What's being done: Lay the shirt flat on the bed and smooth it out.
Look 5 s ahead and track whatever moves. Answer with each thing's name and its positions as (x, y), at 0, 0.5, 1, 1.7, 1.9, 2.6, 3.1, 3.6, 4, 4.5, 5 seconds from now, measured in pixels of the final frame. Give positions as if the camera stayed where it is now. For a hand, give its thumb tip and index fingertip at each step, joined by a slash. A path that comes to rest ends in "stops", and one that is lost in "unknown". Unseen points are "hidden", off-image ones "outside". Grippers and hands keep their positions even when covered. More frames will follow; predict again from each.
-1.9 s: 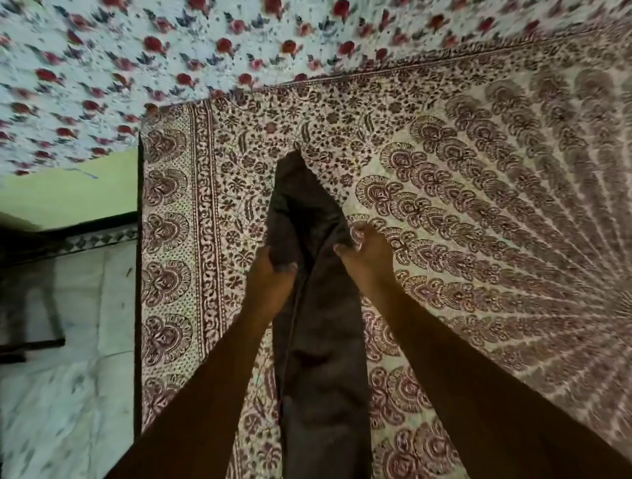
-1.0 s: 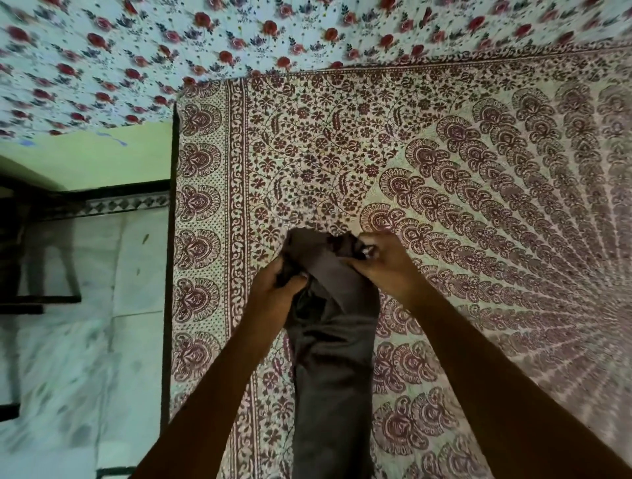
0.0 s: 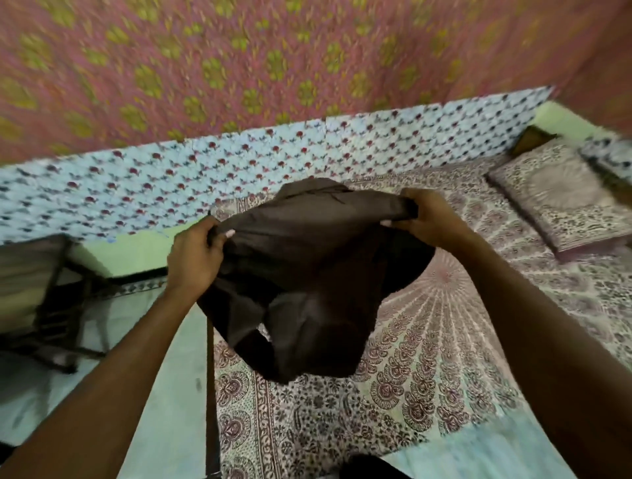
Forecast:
dark brown long-sleeved shirt: (311, 277) (363, 270) (422, 345) (387, 316) (363, 293) (343, 275) (340, 273) (341, 274) (343, 275) (348, 288) (348, 292)
left hand: (230, 228)/(220, 235) (218, 221)/(213, 214) (305, 321)/(303, 322) (270, 255)/(262, 259) (263, 243)/(259, 246) (271, 238)/(272, 232) (289, 253)/(289, 236) (295, 247)/(294, 226) (328, 263)/(320, 249) (335, 294)/(323, 282) (329, 364)/(311, 359)
right hand: (382, 226)/(401, 216) (483, 187)/(482, 186) (526, 280)/(550, 265) (457, 221)/(456, 216) (435, 214)/(433, 207) (385, 217)/(379, 210) (367, 225)/(368, 222) (367, 215)/(369, 209) (358, 252)/(359, 240) (375, 280)/(376, 267) (411, 328)/(429, 318)

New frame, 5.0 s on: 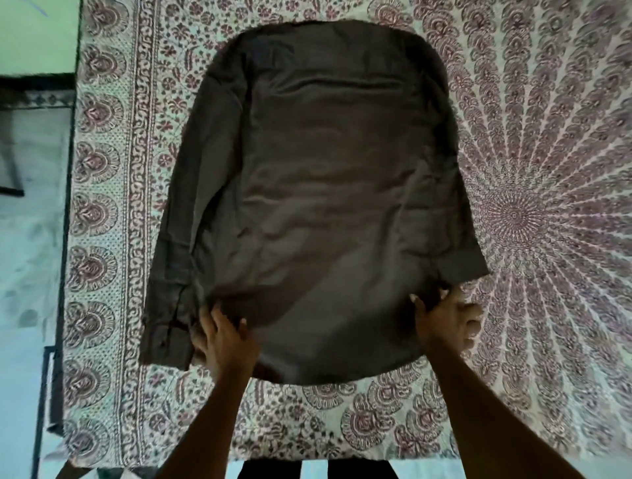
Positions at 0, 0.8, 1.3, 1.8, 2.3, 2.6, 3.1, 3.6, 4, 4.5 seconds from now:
dark brown long-sleeved shirt: (321, 207) (319, 234) (340, 222) (333, 175) (332, 206) (340, 258) hidden hidden hidden hidden
left hand: (247, 329)/(221, 311) (237, 359)/(221, 343) (290, 174)/(287, 153) (261, 65)/(240, 36) (281, 140)/(275, 122) (286, 156)/(285, 121) unknown
right hand: (411, 301)/(451, 292) (439, 358)/(458, 352) (399, 162)/(408, 159) (386, 71)/(387, 23) (412, 133)/(412, 125) (462, 165)/(451, 164) unknown

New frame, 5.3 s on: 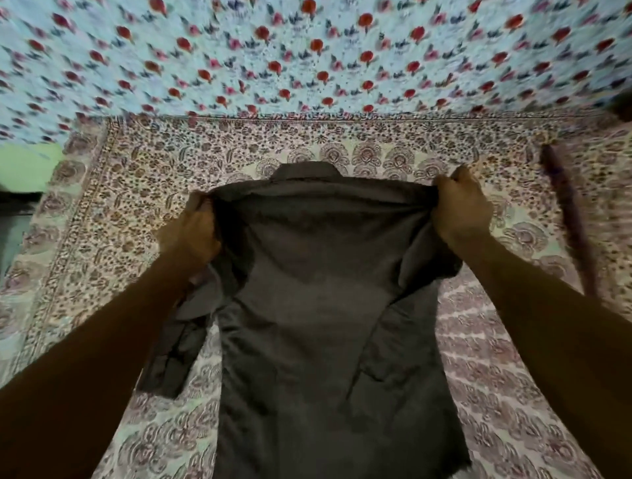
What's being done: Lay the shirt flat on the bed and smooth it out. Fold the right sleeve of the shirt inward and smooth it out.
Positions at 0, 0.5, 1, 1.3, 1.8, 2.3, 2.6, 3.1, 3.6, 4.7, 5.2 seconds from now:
dark brown long-sleeved shirt: (326, 326) (324, 284) (327, 308) (328, 332) (325, 357) (330, 347) (334, 342) (386, 310) (407, 279) (431, 263) (409, 264)
left hand: (216, 241)/(209, 205) (279, 232)/(269, 212) (304, 305)/(290, 281) (261, 377)/(234, 359) (256, 470)/(218, 455) outside/(305, 435) (419, 385)/(413, 351) (462, 284)/(450, 262) (482, 270)/(463, 243) (476, 276)/(464, 242) (476, 276)/(465, 243)
right hand: (444, 201)/(442, 194) (374, 213)/(377, 194) (349, 289)/(358, 266) (418, 342)/(431, 321) (412, 440)/(439, 415) outside/(402, 471) (461, 374)/(497, 359) (576, 297)/(570, 293) (562, 243)/(566, 253) outside (546, 257)/(556, 248)

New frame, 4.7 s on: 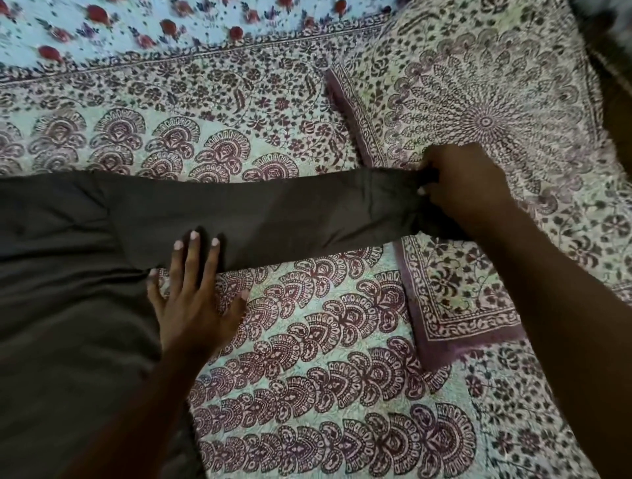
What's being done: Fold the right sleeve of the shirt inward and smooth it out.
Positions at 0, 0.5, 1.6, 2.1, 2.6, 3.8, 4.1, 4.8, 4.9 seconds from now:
dark brown long-sleeved shirt: (94, 316) (80, 321) (40, 347) (14, 344) (40, 330) outside outside (72, 311) (77, 306)
left hand: (243, 290)/(209, 242) (243, 288)/(216, 242) (94, 206)/(104, 178) (138, 255)/(126, 223) (194, 264)/(178, 226) (192, 281)/(161, 226) (188, 256)/(180, 229) (276, 253)/(253, 208) (277, 253)/(254, 208)
right hand: (428, 190)/(427, 172) (338, 228)/(355, 209) (182, 183)/(183, 179) (179, 255)/(183, 219) (259, 250)/(269, 209) (227, 264)/(226, 255) (234, 273)/(231, 251) (404, 237)/(410, 231) (403, 239)/(406, 230)

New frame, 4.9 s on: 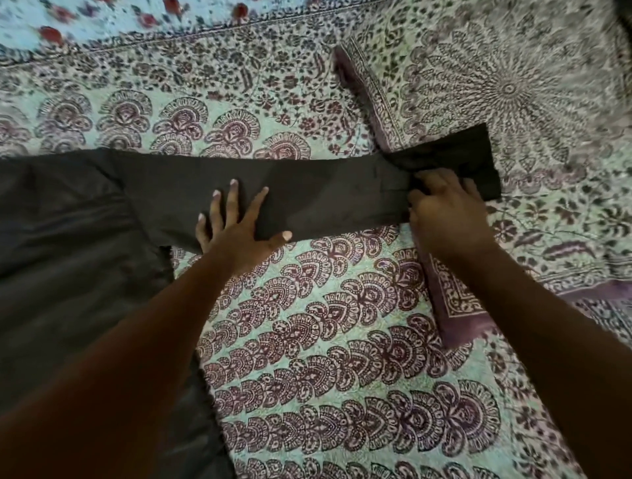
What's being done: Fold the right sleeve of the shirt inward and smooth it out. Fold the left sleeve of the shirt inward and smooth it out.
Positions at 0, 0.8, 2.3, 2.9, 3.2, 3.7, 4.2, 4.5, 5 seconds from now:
dark brown long-sleeved shirt: (94, 286) (14, 368) outside outside outside outside outside outside outside
left hand: (292, 233)/(267, 188) outside outside outside outside outside outside outside outside
right hand: (422, 216)/(424, 206) (61, 292)/(48, 257) outside/(156, 476) outside outside outside outside outside outside

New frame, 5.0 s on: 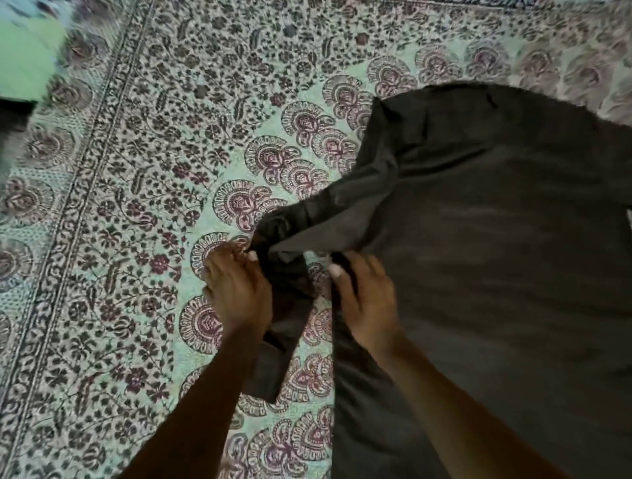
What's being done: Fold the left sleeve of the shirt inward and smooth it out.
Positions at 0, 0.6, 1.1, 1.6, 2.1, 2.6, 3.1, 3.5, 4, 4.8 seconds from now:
dark brown long-sleeved shirt: (479, 277) (405, 233) (315, 205) (273, 193) (273, 188) (318, 199) (425, 231) (470, 248) (482, 251) (473, 272)
left hand: (255, 254)/(229, 254) (128, 180)/(132, 197) (84, 172)/(58, 184) (78, 180)/(69, 168) (39, 190)/(35, 174) (119, 213)/(106, 179) (283, 179)/(287, 148) (385, 131)/(384, 121) (389, 128)/(387, 110) (385, 341)/(383, 279)
right hand: (339, 264)/(341, 255) (260, 179)/(258, 186) (171, 196)/(162, 196) (133, 218)/(140, 228) (106, 198)/(136, 163) (160, 196)/(171, 168) (317, 183)/(329, 164) (377, 206)/(401, 186) (375, 212)/(400, 188) (441, 183)/(451, 153)

